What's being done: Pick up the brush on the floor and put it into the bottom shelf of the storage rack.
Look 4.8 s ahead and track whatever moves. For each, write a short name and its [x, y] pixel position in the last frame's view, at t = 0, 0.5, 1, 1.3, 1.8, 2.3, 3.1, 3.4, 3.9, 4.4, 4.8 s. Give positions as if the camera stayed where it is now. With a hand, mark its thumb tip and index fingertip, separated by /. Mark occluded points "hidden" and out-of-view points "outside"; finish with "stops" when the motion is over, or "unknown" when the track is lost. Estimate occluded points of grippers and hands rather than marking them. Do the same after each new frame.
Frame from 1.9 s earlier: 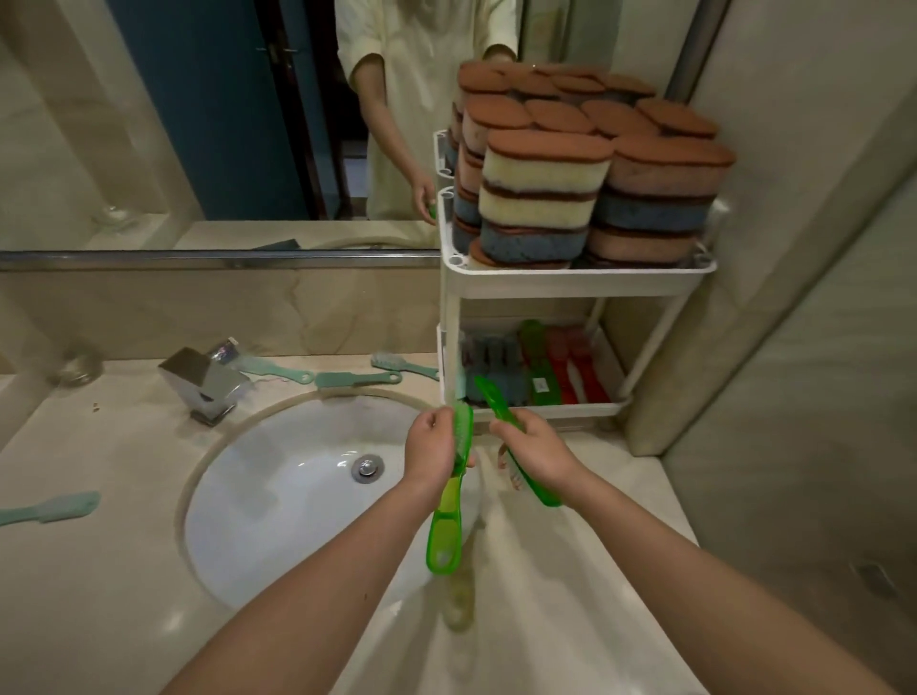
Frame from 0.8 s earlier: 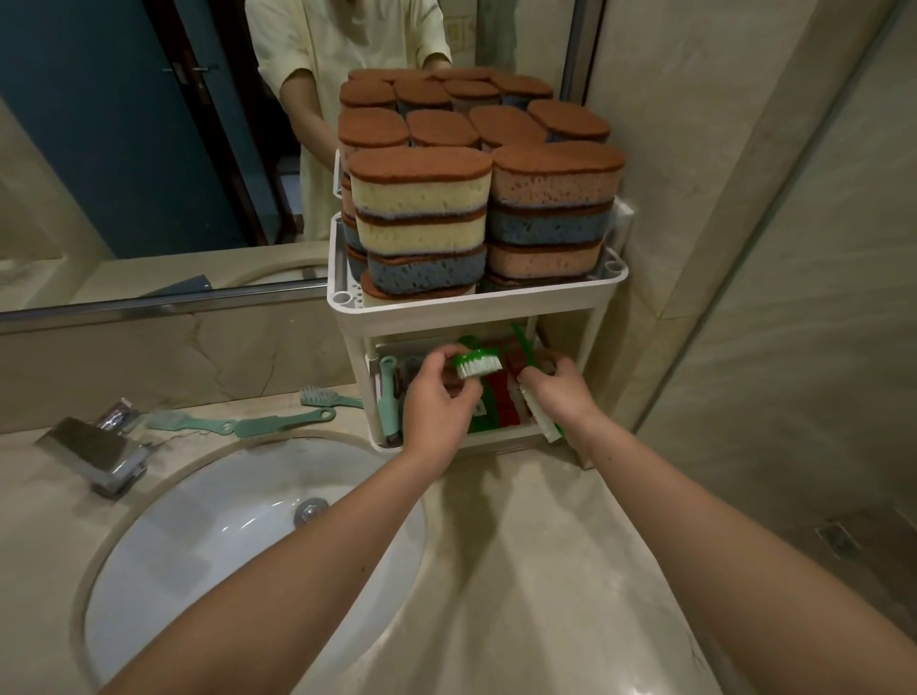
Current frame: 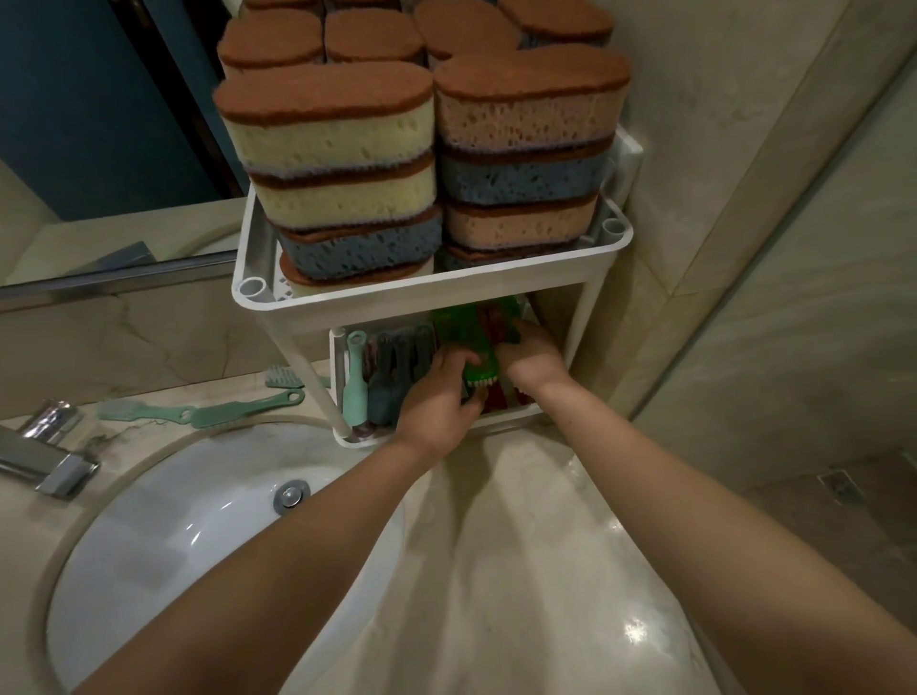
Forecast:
translucent green brush: [507, 327] [503, 324] [503, 328] [506, 326] [507, 328] [505, 330] [507, 331] [508, 332] [514, 345] stops
left hand: [484, 394]/[479, 363] [496, 402]/[491, 369] [496, 406]/[489, 358] [492, 406]/[490, 357] [470, 401]/[474, 371] [462, 399]/[469, 370] [468, 401]/[471, 361] [467, 401]/[464, 364] [429, 435]/[445, 402] [271, 530]/[291, 496] [52, 624]/[72, 582]
right hand: [499, 342]/[489, 336] [488, 355]/[491, 349] [496, 357]/[491, 352] [490, 371]/[500, 340] [478, 370]/[487, 376] [476, 377]/[478, 367] [483, 372]/[489, 371] [490, 371]/[492, 369] [462, 410]/[454, 381] [327, 495]/[308, 475] [140, 563]/[105, 557]

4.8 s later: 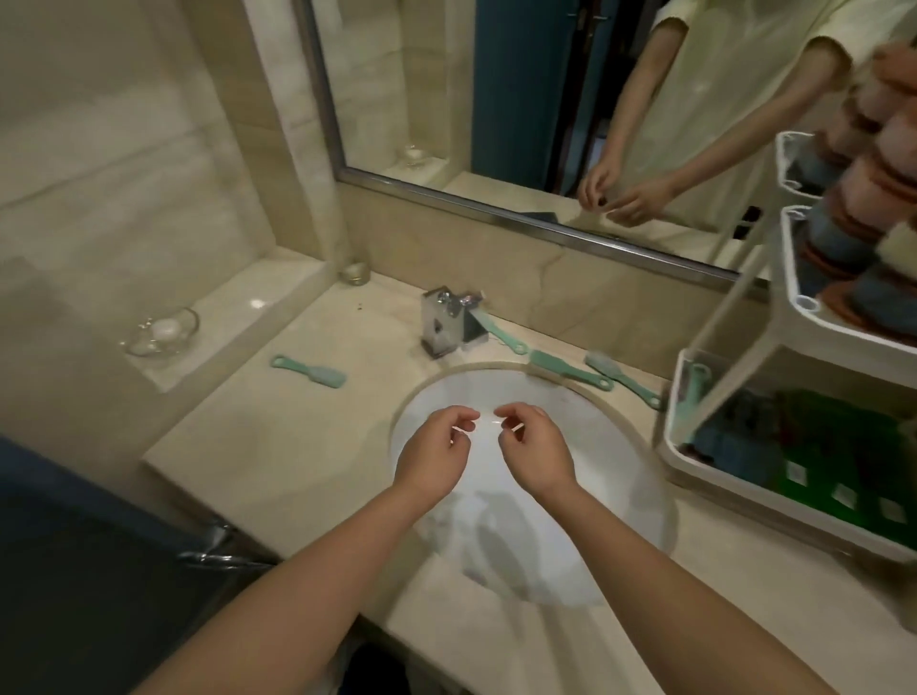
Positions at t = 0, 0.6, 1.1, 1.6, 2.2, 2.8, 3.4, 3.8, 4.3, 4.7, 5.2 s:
mint green scrub brush: [308, 371] [308, 371] [317, 378] [337, 401] [410, 441] [495, 320] [482, 293] [480, 292] [504, 325] [584, 405] [676, 468]
mint green scrub brush: [497, 331] [497, 331] [497, 331] [497, 331] [497, 331] [499, 333] [501, 334] [496, 331] [537, 348] [626, 435] [751, 495]
left hand: [456, 433]/[481, 416] [306, 386]/[316, 364] [294, 385]/[309, 359] [334, 400]/[346, 379] [410, 436]/[411, 416] [501, 314]/[495, 310] [490, 284]/[485, 283] [488, 281]/[483, 284] [499, 323]/[519, 314] [576, 405]/[586, 409] [665, 472]/[685, 481]
right hand: [513, 432]/[494, 413] [348, 378]/[355, 363] [331, 384]/[337, 374] [358, 394]/[361, 379] [426, 431]/[430, 421] [526, 305]/[519, 305] [504, 347]/[510, 334] [494, 327]/[500, 337] [542, 361]/[536, 367] [633, 449]/[615, 457] [761, 520]/[751, 536]

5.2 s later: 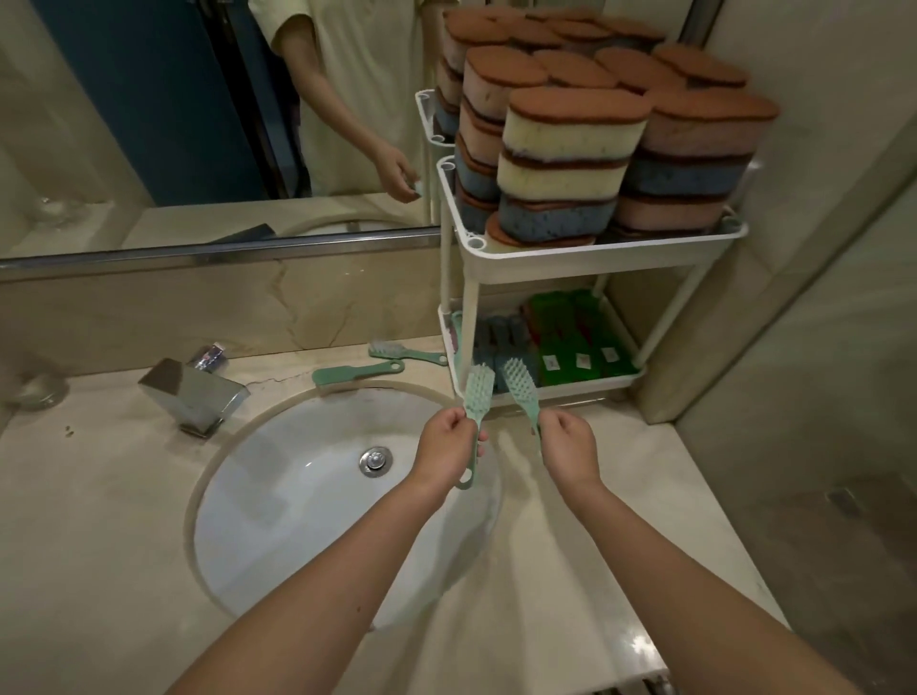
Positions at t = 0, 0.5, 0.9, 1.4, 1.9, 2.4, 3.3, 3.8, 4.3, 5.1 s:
mint green scrub brush: [474, 413] [497, 359] [488, 337] [469, 341] stops
mint green scrub brush: [529, 403] [548, 362] [520, 342] [496, 336] stops
mint green scrub brush: [358, 373] [358, 373] [358, 373] [358, 373] [358, 373] [358, 373] [360, 369] [360, 376] [346, 371] [400, 456]
mint green scrub brush: [407, 354] [407, 354] [407, 354] [407, 354] [407, 354] [407, 354] [395, 348] [393, 354] [388, 360] [431, 416]
left hand: [463, 425]/[480, 423] [511, 376]/[492, 355] [501, 352]/[486, 334] [489, 346]/[478, 330] [507, 379]/[512, 351] [426, 421]/[439, 392] [337, 386]/[342, 353] [334, 389]/[343, 362] [338, 375]/[323, 364] [388, 405]/[384, 405]
right hand: [541, 418]/[540, 437] [549, 368]/[549, 383] [527, 343]/[523, 354] [504, 347]/[504, 359] [517, 350]/[507, 363] [474, 393]/[463, 406] [400, 355]/[405, 341] [399, 362]/[401, 347] [385, 362]/[393, 366] [427, 416]/[420, 424]

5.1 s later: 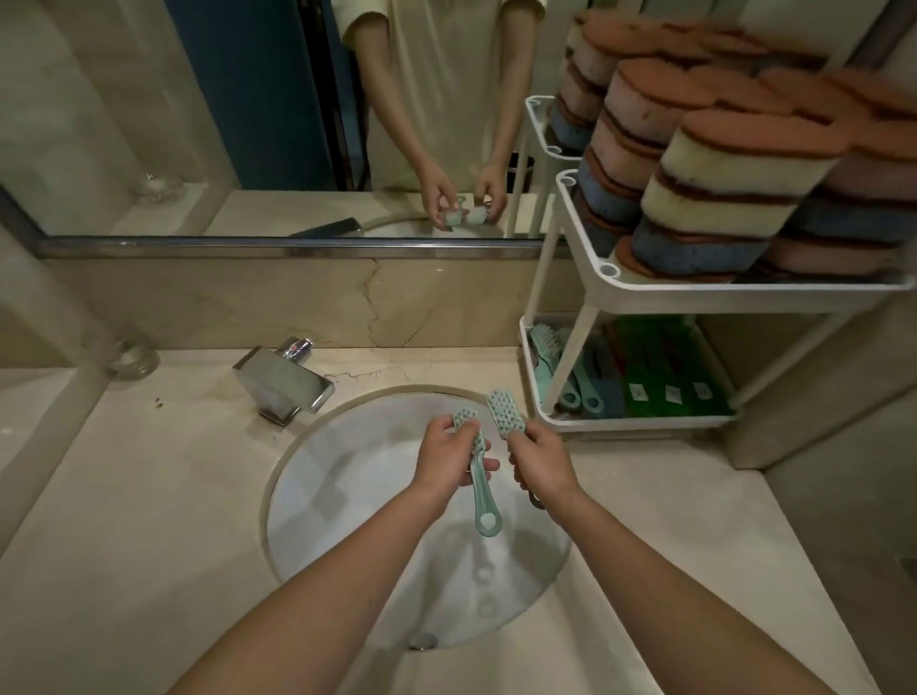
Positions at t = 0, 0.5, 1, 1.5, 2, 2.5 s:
mint green scrub brush: [479, 473] [570, 480] [618, 410] [608, 367] [596, 357] [598, 357]
mint green scrub brush: [516, 437] [629, 454] [664, 392] [650, 361] [618, 364] [620, 362]
left hand: [473, 420]/[468, 419] [579, 443]/[581, 423] [628, 386]/[619, 383] [611, 370]/[602, 339] [595, 367]/[595, 338] [611, 375]/[613, 361]
right hand: [511, 436]/[503, 444] [631, 449]/[617, 454] [679, 393]/[674, 380] [655, 363]/[646, 359] [625, 361]/[617, 359] [623, 374]/[616, 360]

